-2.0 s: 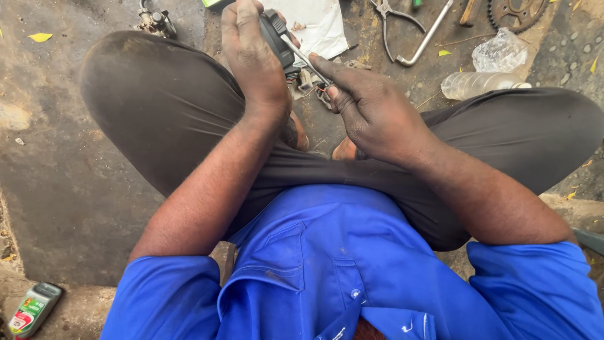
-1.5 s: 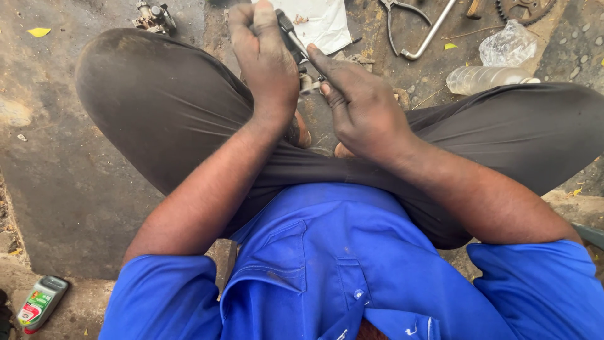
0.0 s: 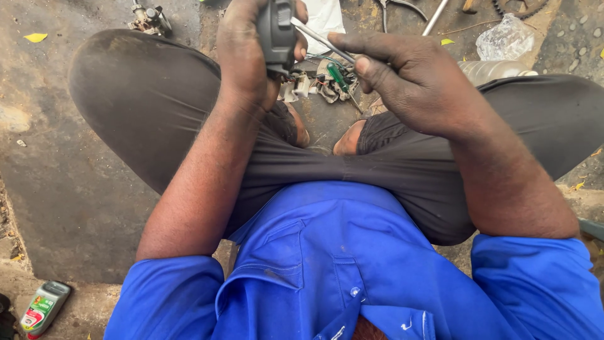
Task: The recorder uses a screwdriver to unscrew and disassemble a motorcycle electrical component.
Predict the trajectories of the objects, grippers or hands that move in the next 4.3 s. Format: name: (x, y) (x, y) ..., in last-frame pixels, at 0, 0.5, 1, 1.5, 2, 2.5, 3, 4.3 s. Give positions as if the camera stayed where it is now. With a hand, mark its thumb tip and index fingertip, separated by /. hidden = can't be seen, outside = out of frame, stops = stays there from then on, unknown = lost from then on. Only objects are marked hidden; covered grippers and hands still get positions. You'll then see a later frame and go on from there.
black handlebar switch with wires: (277, 36) (280, 44) (276, 39) (280, 51) (275, 49) (281, 52) (277, 52) (271, 50)
large green-handled flat screwdriver: (357, 62) (356, 68) (343, 68) (355, 68) (353, 65) (356, 66) (349, 63) (347, 61)
left hand: outside outside/(288, 8) outside/(281, 0) (274, 4)/(293, 14) (267, 0)/(289, 13) (278, 3)/(298, 19) (275, 5)/(295, 20) (267, 3)/(289, 18)
right hand: (360, 63)/(336, 37) (359, 64)/(330, 43) (345, 66)/(320, 41) (354, 76)/(333, 46) (351, 71)/(333, 42) (349, 75)/(330, 45) (344, 77)/(326, 42) (342, 71)/(326, 41)

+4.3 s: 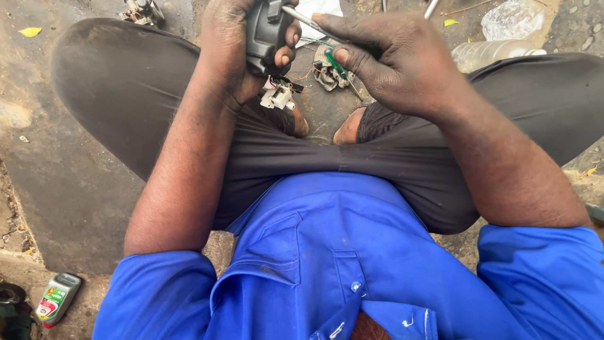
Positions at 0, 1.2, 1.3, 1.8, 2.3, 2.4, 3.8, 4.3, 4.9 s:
black handlebar switch with wires: (265, 34) (274, 38) (273, 36) (278, 37) (280, 39) (283, 41) (275, 40) (274, 46) (274, 41)
large green-handled flat screwdriver: (343, 43) (337, 50) (336, 49) (366, 37) (372, 42) (373, 44) (343, 44) (343, 57) (336, 37)
left hand: outside outside/(294, 13) outside/(292, 12) outside/(292, 4) outside/(303, 2) outside/(303, 3) outside/(294, 5) outside/(296, 7) outside/(291, 4)
right hand: (339, 54)/(320, 22) (330, 58)/(313, 25) (327, 57)/(310, 25) (348, 53)/(336, 19) (358, 54)/(349, 20) (356, 60)/(346, 21) (347, 67)/(328, 28) (340, 69)/(324, 37) (339, 56)/(323, 14)

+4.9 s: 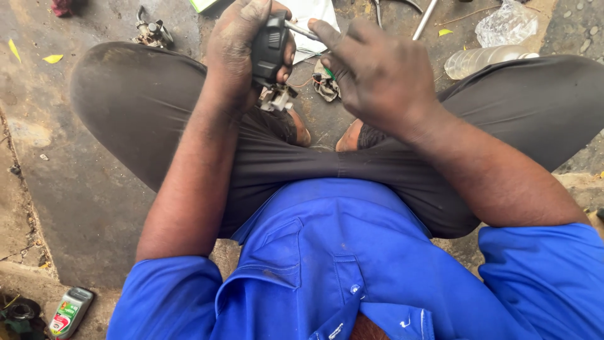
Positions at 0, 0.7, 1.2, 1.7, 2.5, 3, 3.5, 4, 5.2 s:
black handlebar switch with wires: (269, 49) (286, 30) (294, 32) (295, 35) (296, 35) (290, 30) (259, 35) stops
large green-handled flat screwdriver: (326, 42) (364, 43) (360, 58) (356, 56) (369, 52) (337, 46) (292, 55) stops
left hand: outside/(283, 14) outside (326, 46)/outside (327, 46)/(292, 0) (321, 33)/outside (326, 37)/outside (224, 6)/outside (229, 14)/(243, 1) (231, 8)/outside
right hand: (330, 60)/(312, 22) (356, 59)/(356, 32) (349, 71)/(343, 36) (350, 68)/(339, 36) (354, 63)/(342, 25) (345, 72)/(327, 24) (308, 82)/(284, 23) (297, 84)/(280, 30) (292, 78)/(281, 30)

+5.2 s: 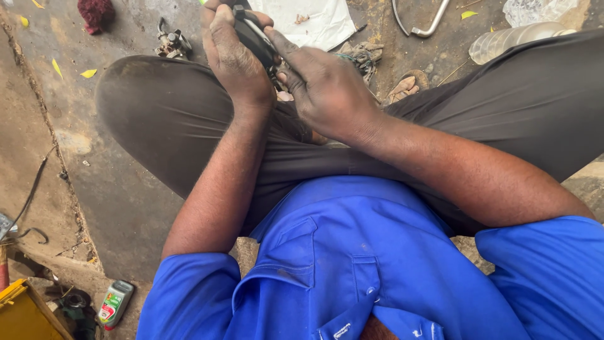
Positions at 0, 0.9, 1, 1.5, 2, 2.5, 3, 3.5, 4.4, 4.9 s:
black handlebar switch with wires: (253, 40) (303, 71) (305, 71) (312, 74) (270, 56) (267, 58) (264, 60) (259, 58) (298, 64) (325, 61)
large green-handled flat screwdriver: (282, 59) (341, 44) (339, 45) (341, 40) (361, 6) (356, 59) (333, 63) (328, 66) (351, 32) (371, 20)
left hand: (219, 14)/outside outside/(325, 17) outside/(332, 20) (294, 8)/(336, 26) outside/(287, 16) outside/(289, 13) (245, 1)/(281, 24) outside/(285, 27) outside/(319, 17) (325, 69)/(327, 4)
right hand: (285, 78)/(270, 31) (322, 89)/(313, 28) (321, 92)/(318, 42) (326, 86)/(329, 44) (359, 36)/(360, 20) (359, 74)/(333, 44) (339, 81)/(310, 49) (325, 76)/(303, 50) (329, 59)/(326, 35) (348, 40)/(344, 32)

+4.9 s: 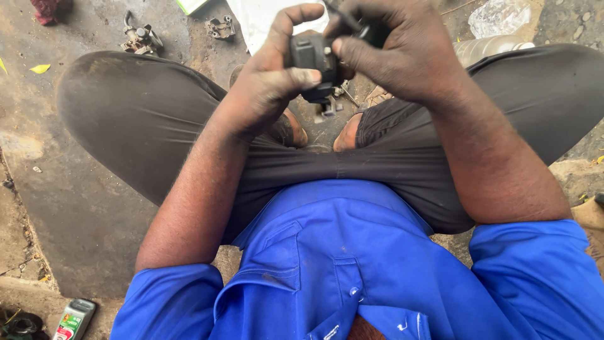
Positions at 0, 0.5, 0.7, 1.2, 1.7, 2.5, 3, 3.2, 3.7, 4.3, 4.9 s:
black handlebar switch with wires: (314, 64) (322, 97) (311, 95) (325, 49) outside outside outside outside outside (330, 13) outside
large green-handled flat screwdriver: (359, 26) (380, 5) (368, 46) (383, 26) outside outside outside outside (357, 14) outside outside
left hand: (316, 72)/(315, 9) (328, 63)/(335, 23) (283, 15)/(335, 32) (298, 30)/(332, 33) outside outside/(336, 3) outside outside outside outside/(342, 20) outside
right hand: (337, 45)/(333, 37) (353, 25)/(351, 10) (344, 81)/(327, 33) (336, 70)/(347, 35) outside outside outside (342, 15)/outside (317, 43)/(330, 2) (370, 1)/outside (365, 17)/(374, 14)

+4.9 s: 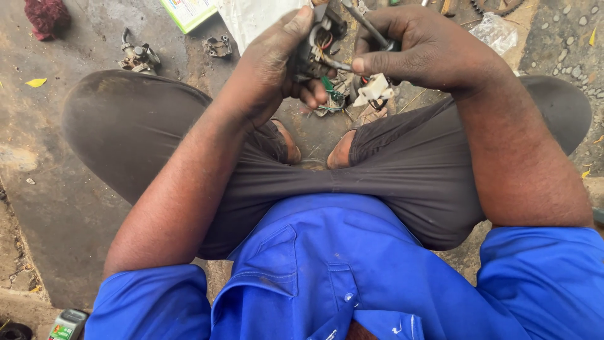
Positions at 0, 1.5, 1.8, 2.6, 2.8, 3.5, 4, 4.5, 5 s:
black handlebar switch with wires: (318, 42) (331, 49) (328, 54) (313, 40) (313, 43) (302, 46) (308, 41) (313, 34) (313, 36)
large green-handled flat screwdriver: (389, 46) (392, 37) (384, 36) (384, 28) (380, 30) (363, 38) (349, 58) (365, 50) (375, 50)
left hand: (304, 12)/(328, 28) (323, 38)/(321, 24) (318, 36)/(318, 32) (301, 17)/(312, 9) (310, 23)/(312, 15) (293, 19)/(294, 9) (295, 16)/(296, 3) (289, 10)/(301, 5) (282, 7)/outside
right hand: (356, 71)/(364, 67) (348, 60)/(348, 19) (343, 58)/(338, 29) (337, 37)/(346, 31) unknown

